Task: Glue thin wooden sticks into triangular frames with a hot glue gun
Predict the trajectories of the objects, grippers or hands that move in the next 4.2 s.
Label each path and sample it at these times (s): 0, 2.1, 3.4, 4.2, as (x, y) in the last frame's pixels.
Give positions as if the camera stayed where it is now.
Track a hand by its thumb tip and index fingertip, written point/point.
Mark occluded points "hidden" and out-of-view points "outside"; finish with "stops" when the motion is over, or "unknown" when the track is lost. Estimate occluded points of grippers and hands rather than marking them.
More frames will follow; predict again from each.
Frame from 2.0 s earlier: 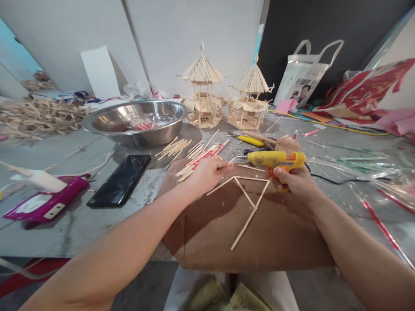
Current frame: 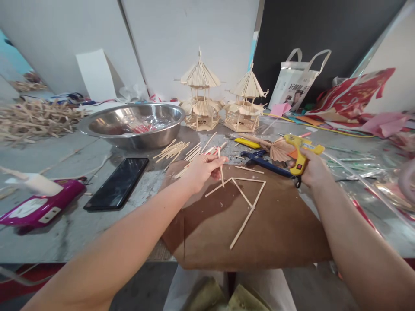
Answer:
yellow hot glue gun: (300, 150) hidden (297, 163) (297, 163)
thin wooden stick: (221, 168) (216, 161) (229, 169) (233, 173)
left hand: (228, 160)/(225, 168) (216, 150)/(217, 162) (237, 168)/(232, 176) (240, 174)/(236, 179)

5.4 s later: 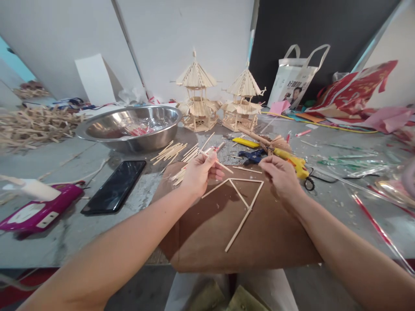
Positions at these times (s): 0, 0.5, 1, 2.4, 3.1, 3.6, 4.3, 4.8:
yellow hot glue gun: (294, 162) (294, 162) (295, 150) (263, 167) (263, 166) (298, 148) (296, 161) (296, 165)
thin wooden stick: (217, 162) (216, 163) (212, 161) (212, 161) (212, 160) (218, 165) (222, 167) (226, 172)
left hand: (218, 154)/(215, 163) (217, 154)/(214, 163) (211, 152)/(213, 162) (209, 152)/(214, 164) (209, 152)/(214, 164) (215, 153)/(215, 163) (218, 156)/(218, 166) (228, 164)/(226, 176)
right hand: (262, 164)/(262, 168) (306, 146)/(306, 148) (290, 152)/(306, 147) (257, 180)/(260, 174) (257, 179)/(260, 174) (300, 142)/(296, 157) (300, 153)/(306, 161) (237, 175)/(237, 177)

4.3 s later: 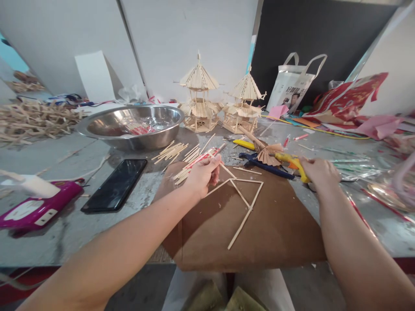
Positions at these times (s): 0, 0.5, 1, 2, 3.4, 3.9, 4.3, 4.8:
thin wooden stick: (224, 168) (229, 173) (237, 175) (224, 206) (222, 205) (230, 208) (232, 210) (232, 210)
left hand: (221, 156)/(221, 166) (231, 165)/(228, 177) (214, 179)/(216, 180) (214, 188)/(216, 190) (218, 190)/(217, 192) (229, 207)/(230, 199) (233, 214)/(232, 209) (233, 211)/(230, 211)
right hand: (298, 156)/(304, 165) (239, 176)/(239, 178) (234, 179)/(237, 185) (224, 210)/(233, 209) (223, 208)/(229, 208) (247, 195)/(247, 198) (258, 217)/(254, 210) (252, 218)/(250, 213)

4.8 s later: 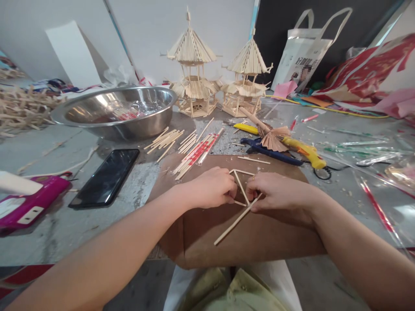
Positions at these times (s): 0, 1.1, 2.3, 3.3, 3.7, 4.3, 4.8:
thin wooden stick: (233, 201) (225, 198) stops
left hand: (233, 202)/(231, 202) (213, 179)/(211, 186) (213, 180)/(211, 187) (213, 185)/(212, 187) stops
right hand: (254, 210)/(252, 203) (250, 210)/(252, 204) (250, 209)/(252, 204) (226, 200)/(230, 203) stops

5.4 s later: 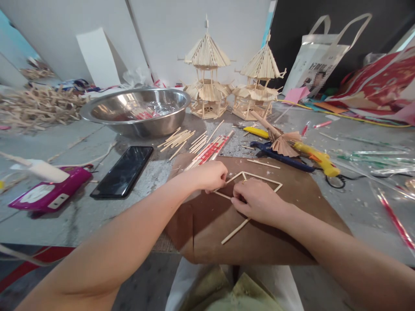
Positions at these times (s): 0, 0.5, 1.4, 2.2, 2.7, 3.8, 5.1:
right hand: (235, 199)/(239, 203) (236, 198)/(239, 202) (236, 198)/(239, 202) (245, 196)/(246, 199) (262, 208)/(256, 205) (232, 204)/(237, 204) (233, 200)/(238, 202)

